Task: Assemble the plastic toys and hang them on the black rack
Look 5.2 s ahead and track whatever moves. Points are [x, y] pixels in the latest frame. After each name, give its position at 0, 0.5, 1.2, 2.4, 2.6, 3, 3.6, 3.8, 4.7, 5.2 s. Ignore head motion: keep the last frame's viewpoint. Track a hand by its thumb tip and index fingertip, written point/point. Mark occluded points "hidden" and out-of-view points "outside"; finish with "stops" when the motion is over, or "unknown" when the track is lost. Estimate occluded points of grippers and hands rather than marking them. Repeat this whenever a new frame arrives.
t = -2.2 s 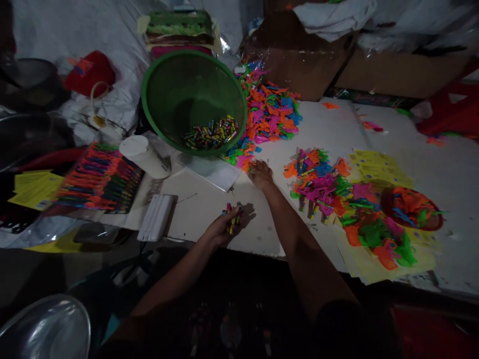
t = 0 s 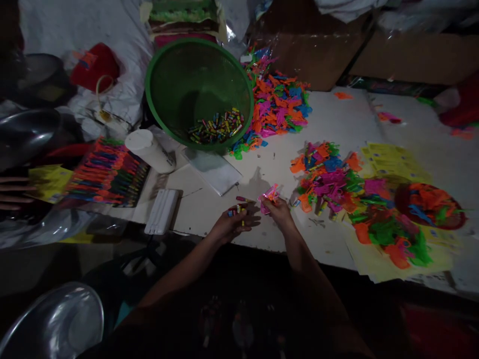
handful of small colored tubes: [238, 212] [244, 213] [231, 203] [226, 193] [227, 196] [244, 216] [243, 215] [249, 220] [234, 209] [233, 211]
pink plastic toy: [268, 199] [266, 210] hidden hidden hidden hidden hidden hidden hidden hidden
green plastic toy: hidden hidden [239, 149] [252, 182] [263, 194] [266, 218] [275, 215] [273, 215] [307, 193] [307, 193]
orange plastic toy: hidden hidden hidden hidden [261, 189] [261, 189] [261, 189] [261, 189] [262, 194] [261, 210]
green plastic toy: hidden hidden hidden [256, 172] [265, 183] stops
left hand: [249, 212]/[249, 206] [257, 216]/[256, 212] [240, 198]/[241, 197] [236, 192]/[232, 189] [242, 196]/[239, 192] [261, 217]/[259, 216] [262, 220]/[259, 213] [264, 223]/[260, 218] [247, 206]/[245, 201] [246, 209]/[243, 206]
right hand: [260, 197]/[260, 203] [260, 208]/[258, 211] [264, 188]/[267, 184] [256, 186]/[258, 189] [272, 198]/[271, 206] [264, 232]/[264, 211] [273, 211]/[268, 214] [271, 211]/[269, 217] [261, 190]/[266, 192] [259, 214]/[265, 209]

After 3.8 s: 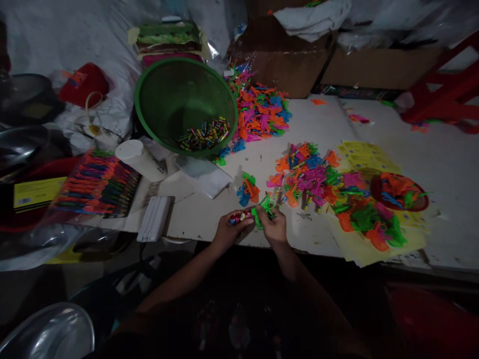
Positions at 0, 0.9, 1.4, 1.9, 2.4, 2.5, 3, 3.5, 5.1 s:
handful of small colored tubes: [239, 216] [225, 208] [225, 211] [227, 198] [227, 204] [224, 206] [232, 211] [237, 212] [227, 207]
green plastic toy: [262, 211] [293, 189] [293, 189] [293, 189] [293, 189] [293, 189] [293, 189] [293, 189] hidden
orange plastic toy: [252, 191] [252, 194] [253, 209] [385, 210] hidden hidden hidden hidden hidden
blue plastic toy: [243, 195] [243, 195] [243, 195] [243, 195] [243, 195] [243, 195] [246, 211] [261, 212] [294, 195]
green plastic toy: [249, 179] [249, 179] [249, 179] [249, 179] [249, 179] [249, 179] [249, 179] [249, 179] [373, 214]
left hand: [253, 218]/[250, 214] [237, 204]/[236, 201] [237, 207]/[235, 206] [238, 199]/[232, 197] [234, 206]/[231, 201] [232, 207]/[229, 204] [245, 218]/[241, 207] [249, 212]/[249, 207] [235, 205]/[234, 200]
right hand: [258, 206]/[258, 212] [251, 189]/[256, 191] [250, 213]/[256, 207] [375, 212]/[389, 218] [263, 208]/[260, 207] [252, 208]/[250, 206] [257, 206]/[255, 204] [262, 203]/[261, 207] [383, 215]/[383, 210]

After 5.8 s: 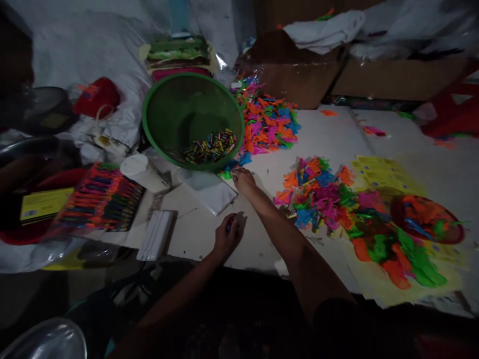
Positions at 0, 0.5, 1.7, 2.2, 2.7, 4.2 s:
handful of small colored tubes: [229, 226] [230, 226] [237, 234] [241, 221] hidden hidden
blue plastic toy: [245, 159] [245, 159] [257, 223] [274, 211] [281, 195] [281, 195]
blue plastic toy: hidden [225, 173] [225, 173] [225, 173] [252, 182] [255, 236]
green plastic toy: [225, 175] [225, 175] [225, 175] [225, 175] [241, 177] [249, 182]
left hand: [236, 221]/[236, 215] [237, 221]/[237, 216] [250, 232]/[247, 225] [249, 216]/[250, 208] [239, 187]/[240, 186] [255, 236]/[258, 230]
right hand: [234, 176]/[231, 172] [250, 202]/[248, 198] [257, 222]/[257, 229] [274, 212]/[273, 215] [282, 219]/[279, 216] [256, 239]/[256, 221]

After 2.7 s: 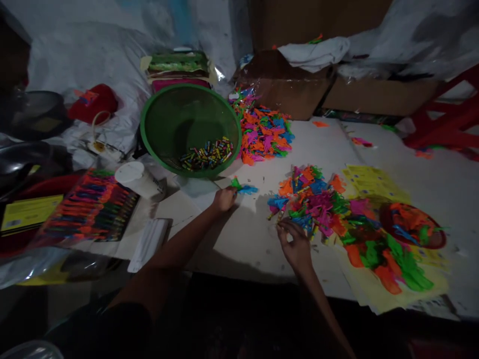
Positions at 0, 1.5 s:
blue plastic toy: [248, 189] [252, 245]
left hand: [234, 194]/[236, 193] [252, 245]/[254, 239]
right hand: [277, 227]/[274, 223] [252, 248]/[252, 229]

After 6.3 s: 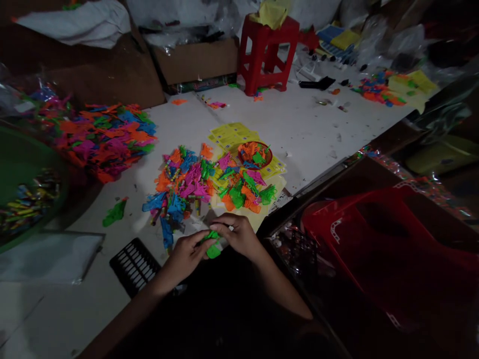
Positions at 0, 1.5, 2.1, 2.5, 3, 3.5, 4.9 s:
green plastic toy: [213, 244] [205, 249] [130, 310] outside [80, 350] [93, 332] [98, 329]
right hand: [216, 224]/[212, 221] [223, 238]/[213, 234] [138, 263]/[140, 261] [86, 312]/[97, 302] [85, 303]/[101, 295] [104, 287]/[114, 282] [113, 288]/[112, 288]

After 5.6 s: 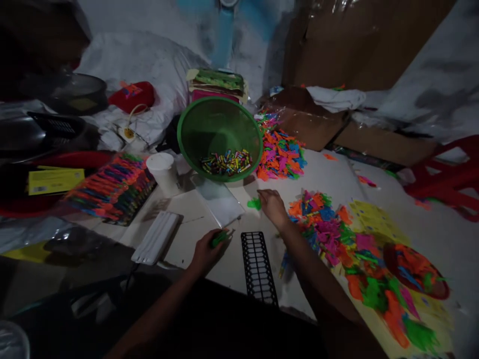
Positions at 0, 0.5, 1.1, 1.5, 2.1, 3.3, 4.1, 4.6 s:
green plastic toy: [219, 238] [217, 236] [220, 249] [224, 255] [273, 288] [274, 272] [243, 228] [252, 221]
left hand: [224, 240]/[222, 232] [222, 235]/[223, 230] [208, 245]/[212, 240] [219, 254]/[219, 246] [267, 276]/[258, 285] [261, 279]/[261, 271] [244, 238]/[241, 238] [248, 231]/[249, 228]
right hand: [259, 195]/[255, 192] [244, 163]/[243, 163] [227, 248]/[223, 234] [229, 256]/[226, 253] [267, 292]/[261, 269] [269, 270]/[268, 273] [290, 258]/[291, 265] [270, 233]/[271, 233]

